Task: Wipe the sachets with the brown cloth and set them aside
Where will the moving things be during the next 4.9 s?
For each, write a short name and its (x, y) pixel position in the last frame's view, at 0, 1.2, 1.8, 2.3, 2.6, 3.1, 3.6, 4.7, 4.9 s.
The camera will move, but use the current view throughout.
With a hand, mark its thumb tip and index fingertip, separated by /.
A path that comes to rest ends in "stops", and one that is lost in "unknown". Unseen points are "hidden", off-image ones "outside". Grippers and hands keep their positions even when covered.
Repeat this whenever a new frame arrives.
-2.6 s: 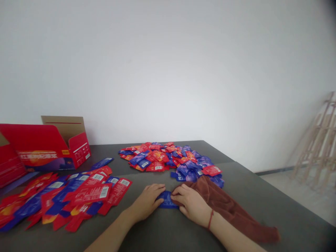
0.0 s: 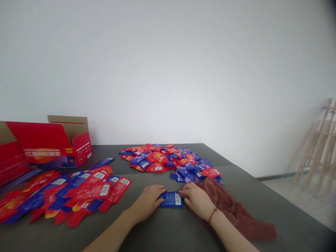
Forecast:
brown cloth: (228, 206) (226, 207) (226, 204) (226, 204) (223, 203) (223, 203) (225, 204) (213, 203) (214, 204)
blue sachet: (169, 200) (169, 200) (155, 191) (128, 187) (126, 189) (123, 193) stops
blue sachet: (180, 178) (180, 178) (180, 178) (180, 178) (180, 178) (180, 178) (174, 186) (164, 197) (164, 196)
left hand: (161, 200)/(167, 192) (165, 206)/(171, 193) (149, 195)/(158, 190) (119, 192)/(130, 186) (139, 182)/(143, 183) (170, 175)/(170, 172) (164, 187)/(168, 184) (159, 196)/(165, 187) (160, 196)/(165, 187)
right hand: (184, 197)/(178, 198) (185, 200)/(181, 201) (185, 196)/(181, 196) (185, 196)/(182, 196) (185, 196)/(181, 197) (185, 197)/(181, 196) (187, 190)/(182, 191) (169, 201)/(163, 200) (172, 205)/(164, 201)

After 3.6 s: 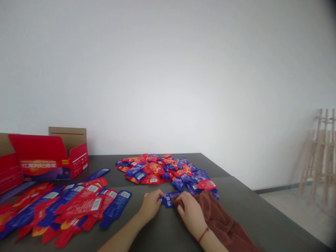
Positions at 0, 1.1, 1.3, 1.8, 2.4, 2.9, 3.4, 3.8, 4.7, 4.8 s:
brown cloth: (220, 220) (209, 219) (210, 220) (211, 219) (218, 220) (214, 217) (220, 219) (213, 217) (211, 217) (214, 218)
blue sachet: (170, 200) (159, 211) (159, 211) (161, 209) (168, 209) (163, 208) (169, 210) (166, 210) (161, 208) (164, 210)
left hand: (160, 200)/(164, 198) (154, 210)/(161, 200) stops
right hand: (182, 205)/(177, 206) (163, 216)/(158, 215) (166, 221)/(158, 217) (166, 215)/(160, 212) (177, 218)/(170, 210) (169, 219)/(161, 213) (180, 213)/(174, 207) (175, 218)/(165, 211) (171, 221)/(159, 213) (178, 226)/(164, 216)

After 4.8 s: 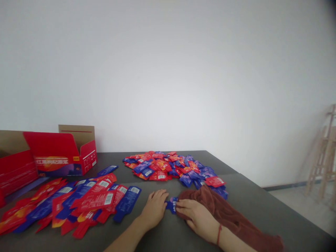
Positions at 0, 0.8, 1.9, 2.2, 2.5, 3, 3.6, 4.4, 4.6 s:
brown cloth: (225, 213) (227, 217) (218, 216) (232, 216) (218, 215) (227, 215) (228, 216) (229, 215) (224, 215)
right hand: (188, 220)/(174, 211) (189, 224)/(176, 213) (177, 210)/(170, 205) (193, 203)/(189, 203) (178, 203)/(173, 203) (187, 205)/(180, 199) (193, 222)/(180, 210) (192, 212)/(182, 202) (185, 203)/(178, 201)

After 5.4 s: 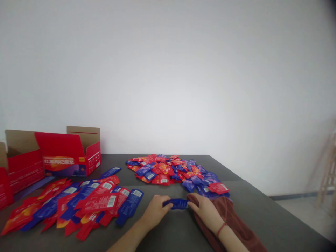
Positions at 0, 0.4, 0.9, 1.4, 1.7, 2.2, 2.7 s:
brown cloth: (229, 220) (219, 222) (225, 224) (226, 224) (232, 225) (229, 226) (218, 223)
blue sachet: (177, 204) (170, 207) (174, 206) (174, 205) (176, 206) (176, 206) (168, 207)
left hand: (171, 204)/(172, 206) (166, 209)/(169, 196) (161, 205)/(167, 197) (161, 206)/(167, 197) (161, 205)/(170, 199) stops
right hand: (190, 203)/(186, 198) (179, 205)/(177, 195) (183, 203)/(180, 207) (186, 217)/(180, 217) (190, 202)/(187, 206) (189, 202)/(186, 206) (176, 207)/(172, 208)

